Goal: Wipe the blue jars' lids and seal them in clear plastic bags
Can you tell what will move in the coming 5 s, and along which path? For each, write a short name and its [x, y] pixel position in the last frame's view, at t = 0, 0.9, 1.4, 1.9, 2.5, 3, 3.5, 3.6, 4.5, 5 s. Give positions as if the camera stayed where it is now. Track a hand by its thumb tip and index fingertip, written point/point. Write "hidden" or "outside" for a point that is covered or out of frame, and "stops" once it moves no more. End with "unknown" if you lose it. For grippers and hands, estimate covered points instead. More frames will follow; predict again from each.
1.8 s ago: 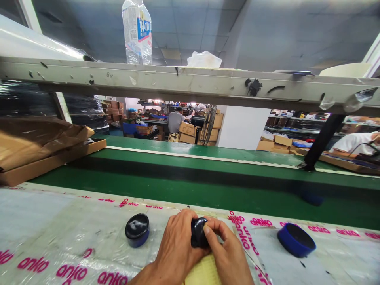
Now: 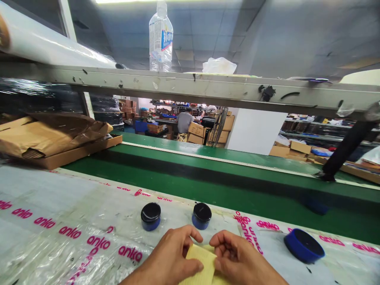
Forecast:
blue jar with black lid: [151, 216] [151, 216] [151, 216] [149, 223] [146, 227] [149, 229] [148, 221] [149, 222] [154, 224] [154, 223]
small yellow sticker sheet: [200, 265] [196, 264] [191, 264] [191, 264] hidden hidden hidden hidden hidden hidden
left hand: [197, 271]/[202, 245] [199, 247]/[195, 254] [158, 224]/[158, 195] [156, 243]/[154, 210] [148, 247]/[151, 208] [148, 251]/[156, 212] [144, 237]/[146, 212] [151, 240]/[148, 211] [154, 235]/[153, 216] [153, 236]/[153, 215]
right hand: [213, 263]/[210, 248] [213, 238]/[216, 251] [221, 227]/[224, 247] unknown

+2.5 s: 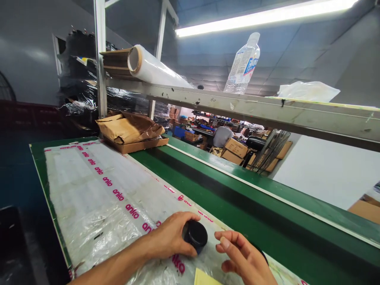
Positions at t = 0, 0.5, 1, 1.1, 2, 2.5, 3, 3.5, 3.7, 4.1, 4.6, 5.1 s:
left hand: [196, 258]/[199, 217] [197, 262]/[206, 225] [190, 245]/[194, 220] [196, 252]/[195, 218] [197, 247]/[199, 227] [196, 248]/[198, 226] [195, 247]/[199, 227] [196, 247]/[198, 227] [195, 247]/[198, 227] [195, 246]/[200, 228] [197, 248]/[201, 227] [198, 249]/[201, 227]
right hand: [224, 234]/[218, 239] [216, 240]/[212, 241] unknown

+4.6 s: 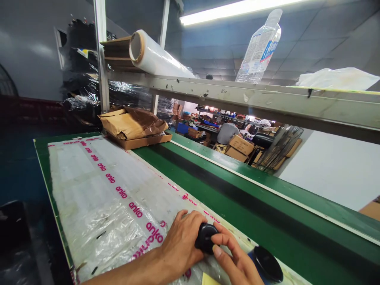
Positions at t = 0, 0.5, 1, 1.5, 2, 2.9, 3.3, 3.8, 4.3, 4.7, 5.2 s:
blue jar with black lid: [207, 238] [206, 238] [206, 238] [207, 236] [207, 235] [206, 230] [205, 229] [206, 215] stops
left hand: [204, 251]/[207, 229] [205, 252]/[207, 229] [206, 251]/[207, 230] [204, 248]/[208, 229] [203, 246]/[207, 228] [202, 247]/[208, 223] [203, 244]/[210, 212] [202, 227]/[203, 201] [218, 225]/[218, 202] unknown
right hand: [217, 245]/[211, 244] [218, 244]/[212, 243] [218, 243]/[211, 240] [219, 246]/[211, 239] [224, 245]/[216, 234] [209, 247]/[210, 226] [233, 242]/[234, 226] outside/[338, 275] outside outside outside

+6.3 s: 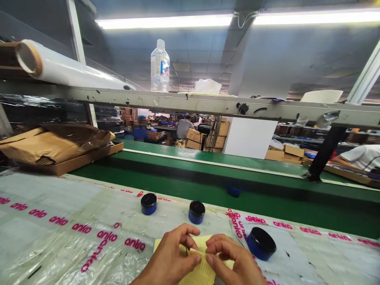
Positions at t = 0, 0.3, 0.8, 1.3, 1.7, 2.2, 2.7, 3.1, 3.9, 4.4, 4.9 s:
blue jar with black lid: [261, 243] [261, 243] [261, 243] [264, 238] [261, 237] [254, 232] [261, 237] [255, 235] stops
left hand: [198, 259]/[199, 236] [202, 262]/[202, 241] [201, 260]/[202, 243] [262, 260]/[265, 227] [277, 264]/[260, 233] [259, 253]/[257, 225] [263, 258]/[266, 229] [259, 256]/[251, 227] [257, 253]/[251, 226] stops
right hand: [209, 254]/[208, 259] [210, 257]/[210, 262] [226, 245]/[223, 255] [301, 233]/[286, 231] [288, 229]/[274, 226] [297, 229]/[284, 224] [287, 226]/[275, 219] [295, 239]/[270, 231] [282, 235]/[262, 233] [277, 236]/[259, 229] [273, 244]/[263, 233]

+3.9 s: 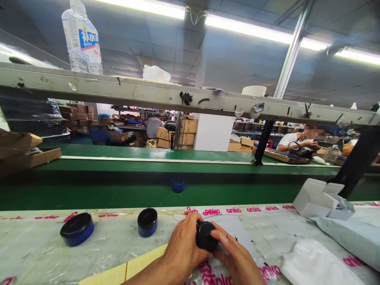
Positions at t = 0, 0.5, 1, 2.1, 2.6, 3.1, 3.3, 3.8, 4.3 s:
blue jar with black lid: [207, 236] [207, 236] [206, 236] [222, 224] [232, 225] [245, 226] stops
blue jar with black lid: [178, 185] [178, 185] [178, 185] [178, 185] [165, 185] [175, 222] [178, 230] [171, 236] [179, 247]
left hand: [207, 256]/[203, 227] [206, 253]/[203, 227] [208, 252]/[203, 227] [188, 223]/[194, 193] [169, 189]/[170, 178] [176, 238]/[181, 202] [178, 247]/[181, 211] [176, 226]/[187, 224] [179, 219]/[192, 242]
right hand: [224, 232]/[211, 232] [221, 234]/[210, 228] [219, 242]/[214, 231] [221, 220]/[229, 206] unknown

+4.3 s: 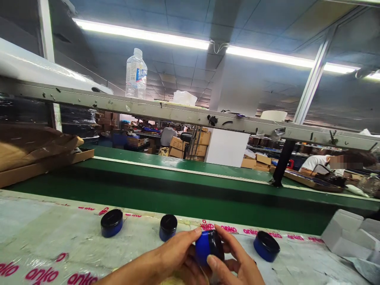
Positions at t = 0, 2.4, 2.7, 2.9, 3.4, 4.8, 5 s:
blue jar with black lid: [209, 248] [221, 258] [221, 258] [221, 258] [227, 260] [228, 255] [228, 255]
left hand: [204, 225]/[213, 250] outside/[179, 267] outside/[193, 262] outside/[217, 246] outside/[224, 248] [225, 281]/[224, 246] [225, 278]/[224, 246]

